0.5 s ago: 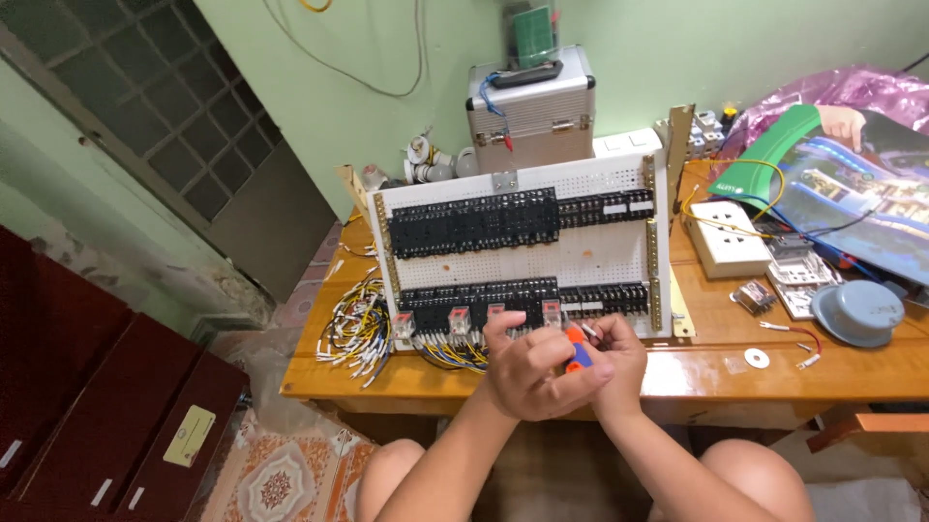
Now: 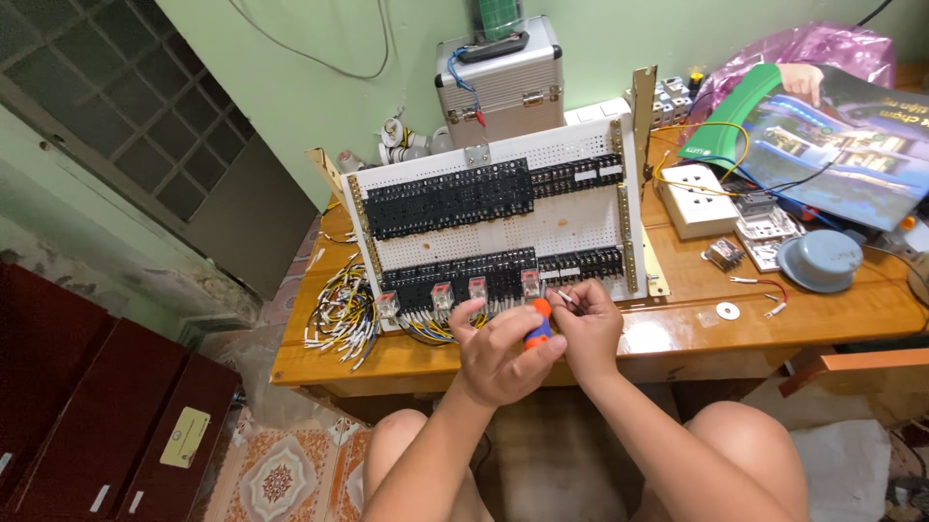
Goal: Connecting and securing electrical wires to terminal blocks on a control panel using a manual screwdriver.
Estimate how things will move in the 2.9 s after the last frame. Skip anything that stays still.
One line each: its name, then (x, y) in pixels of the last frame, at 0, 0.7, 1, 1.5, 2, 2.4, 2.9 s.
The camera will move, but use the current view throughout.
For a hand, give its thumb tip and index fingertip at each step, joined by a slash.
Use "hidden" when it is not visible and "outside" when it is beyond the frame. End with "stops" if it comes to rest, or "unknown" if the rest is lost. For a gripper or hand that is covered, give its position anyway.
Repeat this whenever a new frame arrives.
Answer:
orange and blue screwdriver: (539, 325) (533, 322) (531, 322) (540, 317) (535, 311) stops
short black wire with white ferrules: (568, 302) (569, 303) (564, 301) (567, 302) (565, 304) (567, 343) (583, 326)
left hand: (547, 348)/(569, 348) (546, 343)/(562, 330) (541, 340)/(557, 334) (550, 343)/(567, 335) (544, 330)/(561, 327) (542, 329)/(562, 316) (550, 333)/(560, 322)
right hand: (552, 295)/(573, 314) (554, 306)/(570, 315) (555, 303)/(570, 314) (553, 301)/(570, 312) (554, 299)/(566, 305) (566, 301)/(573, 302) (645, 296)/(619, 263)

